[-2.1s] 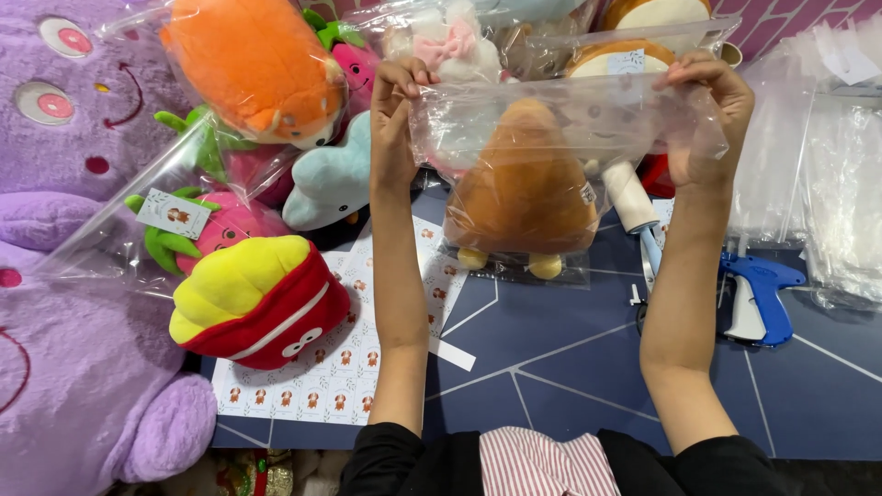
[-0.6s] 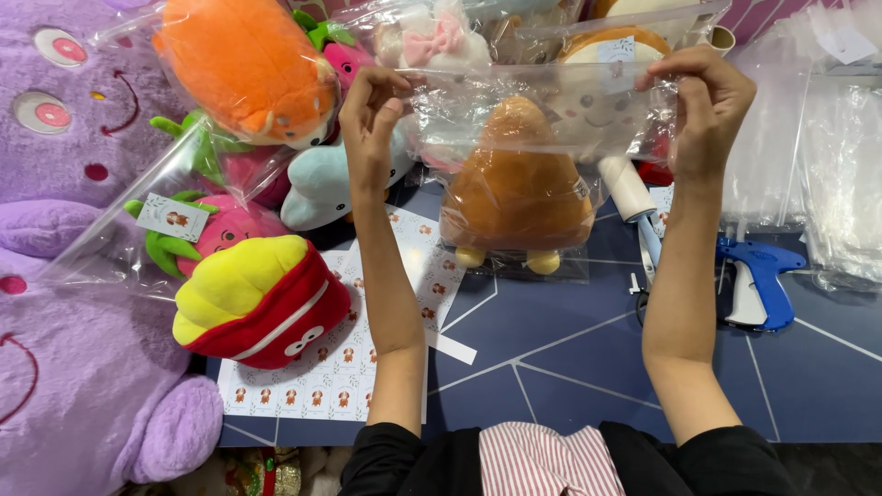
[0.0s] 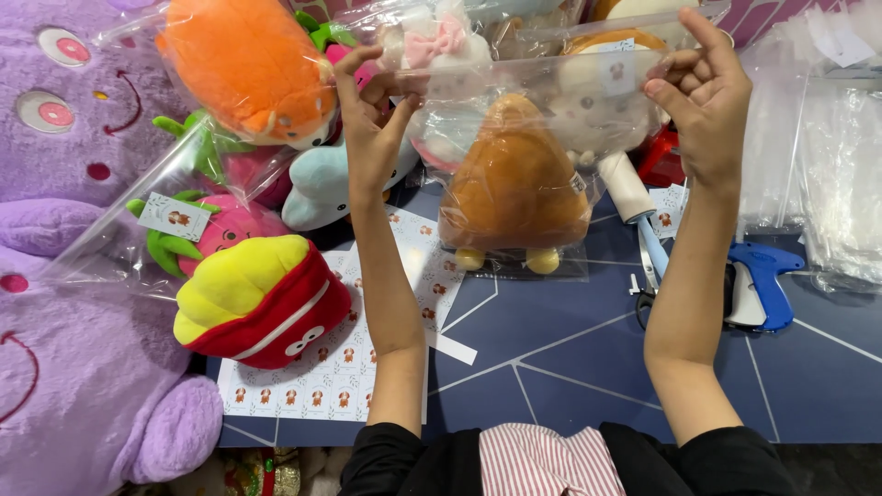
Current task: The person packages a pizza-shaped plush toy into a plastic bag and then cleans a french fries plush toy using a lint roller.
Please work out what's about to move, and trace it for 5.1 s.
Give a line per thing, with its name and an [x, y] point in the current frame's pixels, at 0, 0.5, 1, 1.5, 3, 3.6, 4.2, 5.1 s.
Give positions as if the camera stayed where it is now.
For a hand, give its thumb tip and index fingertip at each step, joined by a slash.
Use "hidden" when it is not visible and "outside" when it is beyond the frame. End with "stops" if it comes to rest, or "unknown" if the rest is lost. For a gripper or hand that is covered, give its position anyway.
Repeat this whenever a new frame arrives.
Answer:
left hand: [417, 94]/[380, 54] [409, 93]/[422, 80] [412, 87]/[416, 68] [413, 104]/[405, 61] [411, 110]/[408, 102] [393, 118]/[412, 107] [429, 106]/[418, 93] [427, 103]/[416, 88]
right hand: [647, 81]/[686, 16] [653, 65]/[659, 60] [645, 58]/[655, 55] [621, 95]/[629, 46] [619, 91]/[636, 95] [641, 84]/[624, 92] [602, 114]/[613, 94] [612, 90]/[608, 83]

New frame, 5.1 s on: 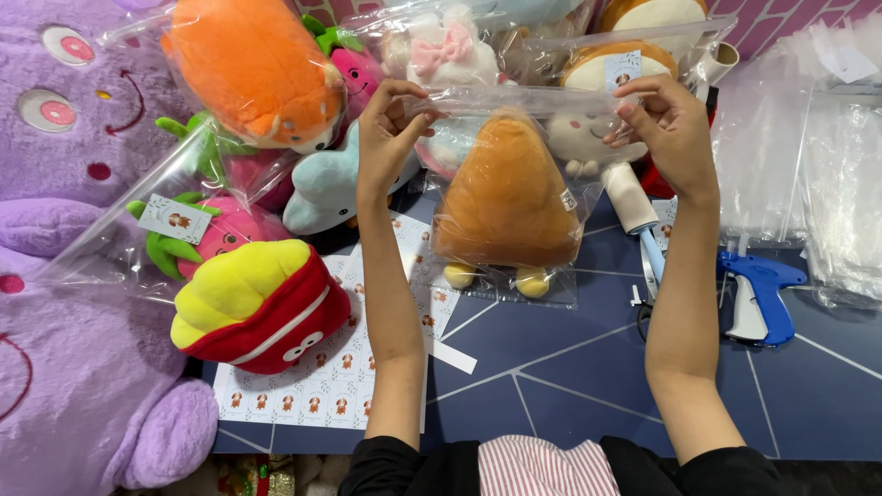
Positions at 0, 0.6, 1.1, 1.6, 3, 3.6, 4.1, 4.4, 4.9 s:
left hand: [433, 111]/[423, 96] [433, 112]/[419, 96] [432, 112]/[417, 95] [432, 115]/[418, 99] [439, 114]/[436, 90] [427, 101]/[425, 83] [432, 106]/[429, 95] [431, 119]/[427, 118] [411, 128]/[427, 131]
right hand: [619, 103]/[615, 96] [619, 101]/[619, 92] [627, 97]/[636, 98] [636, 97]/[625, 106] [638, 107]/[637, 100] [635, 104]/[633, 92] [641, 90]/[642, 85] [650, 90]/[643, 94] [649, 98]/[646, 103]

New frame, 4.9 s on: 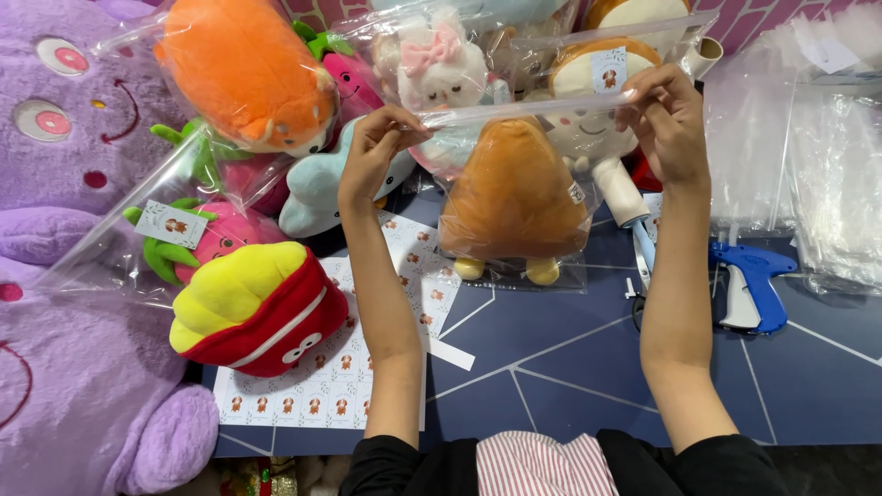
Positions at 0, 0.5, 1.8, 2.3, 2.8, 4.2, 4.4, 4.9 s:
left hand: [404, 128]/[419, 130] [405, 120]/[416, 128] [426, 107]/[399, 116] [420, 116]/[424, 105] [417, 117]/[423, 113] [409, 110]/[404, 97] [413, 110]/[406, 92] [419, 124]/[406, 90]
right hand: [636, 93]/[633, 98] [630, 96]/[632, 101] [618, 90]/[609, 92] [612, 99]/[617, 97] [627, 93]/[634, 99] [642, 78]/[644, 81] [637, 80]/[640, 84] [619, 92]/[620, 97]

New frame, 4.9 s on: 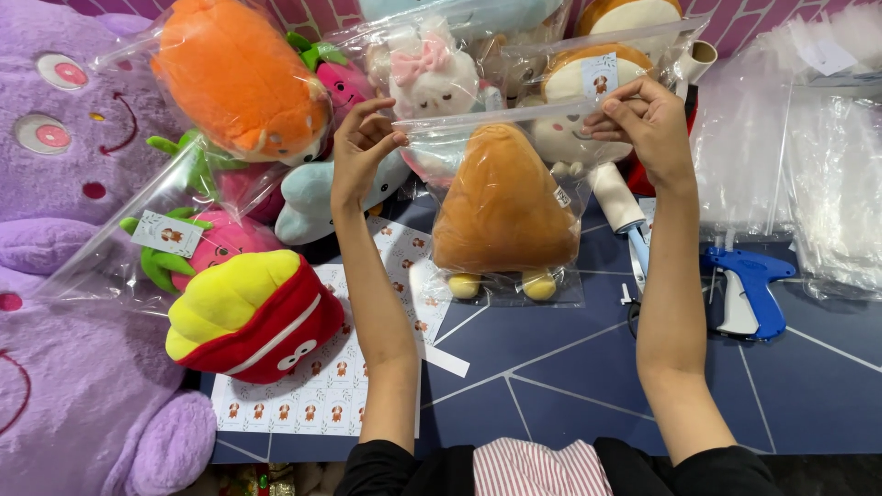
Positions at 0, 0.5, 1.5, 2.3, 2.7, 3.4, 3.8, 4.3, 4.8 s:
pizza plush toy in a clear plastic bag: [504, 201] [504, 204] [492, 206] [485, 214] [487, 214] [483, 206] [485, 207] [486, 213] [482, 216]
left hand: [406, 134]/[393, 102] [400, 132]/[398, 131] [409, 128]/[378, 132] [393, 143]/[391, 134] [387, 144]/[390, 131] [405, 97]/[413, 80] [507, 106]/[494, 121] [498, 123]/[490, 126] [489, 125]/[482, 125]
right hand: [604, 101]/[605, 105] [604, 104]/[606, 107] [597, 104]/[601, 107] [578, 106]/[584, 113] [576, 106]/[584, 114] [561, 97]/[568, 103] [563, 96]/[572, 102] [559, 103]/[557, 99] [607, 101]/[597, 79]

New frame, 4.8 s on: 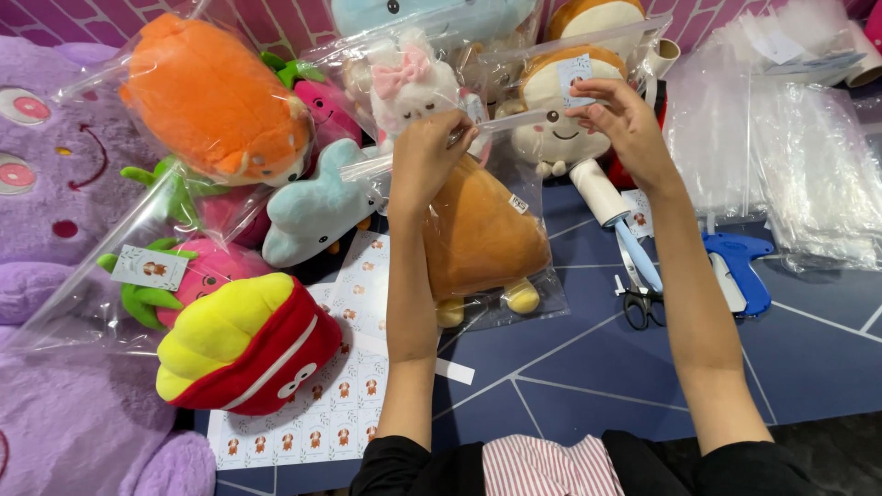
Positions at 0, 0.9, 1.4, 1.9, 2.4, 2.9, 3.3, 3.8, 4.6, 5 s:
small piece of clear tape: hidden hidden hidden [652, 162] [656, 163] [614, 149] [498, 142] [491, 138] [486, 131] hidden
left hand: [476, 134]/[470, 135] [478, 135]/[473, 137] [479, 136]/[475, 136] [475, 134]/[471, 140] [479, 135]/[475, 140] [462, 122]/[457, 130] [474, 127]/[467, 134] stops
right hand: [591, 103]/[578, 83] [652, 139]/[643, 147] [656, 160]/[654, 164] [647, 160]/[648, 173] [654, 164]/[657, 169] [608, 153]/[611, 145] [495, 143]/[512, 99] [493, 138]/[502, 139] [502, 127]/[489, 134] [501, 141]/[482, 142]

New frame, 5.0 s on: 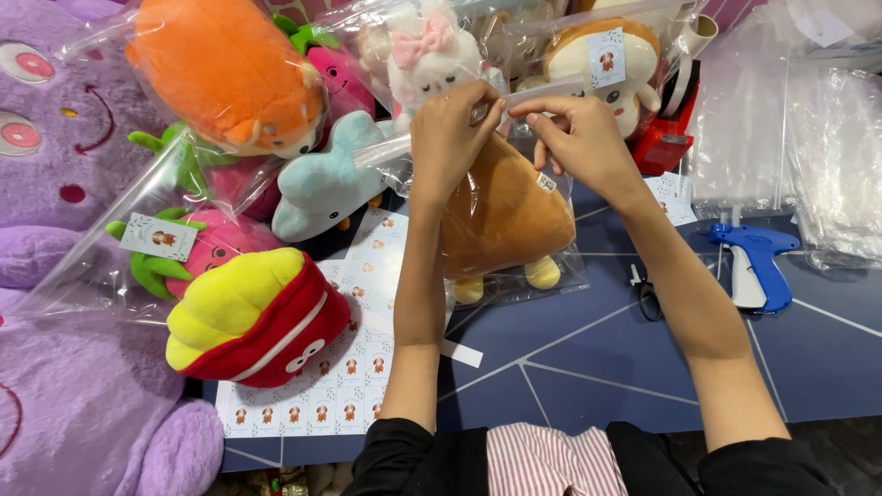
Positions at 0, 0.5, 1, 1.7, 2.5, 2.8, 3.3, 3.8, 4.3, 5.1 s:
pizza plush toy in a clear plastic bag: [503, 203] [510, 206] [526, 176] [541, 168] [539, 178] [542, 179] [547, 180] [549, 181] [557, 187] [560, 186]
left hand: [499, 100]/[495, 112] [510, 109]/[506, 113] [470, 107]/[460, 83] [443, 112]/[448, 109] [414, 136]/[443, 136] [459, 116]/[419, 139] [455, 119]/[453, 120] [465, 121]/[471, 120] [466, 122]/[470, 126] [475, 118]/[477, 124]
right hand: [528, 116]/[507, 117] [522, 106]/[529, 102] [568, 74]/[576, 76] [593, 56]/[596, 60] [582, 67]/[583, 73] [583, 72]/[585, 74] [589, 74]/[589, 78] [601, 81]/[594, 57] [704, 129]/[696, 128] [683, 129]/[685, 138]

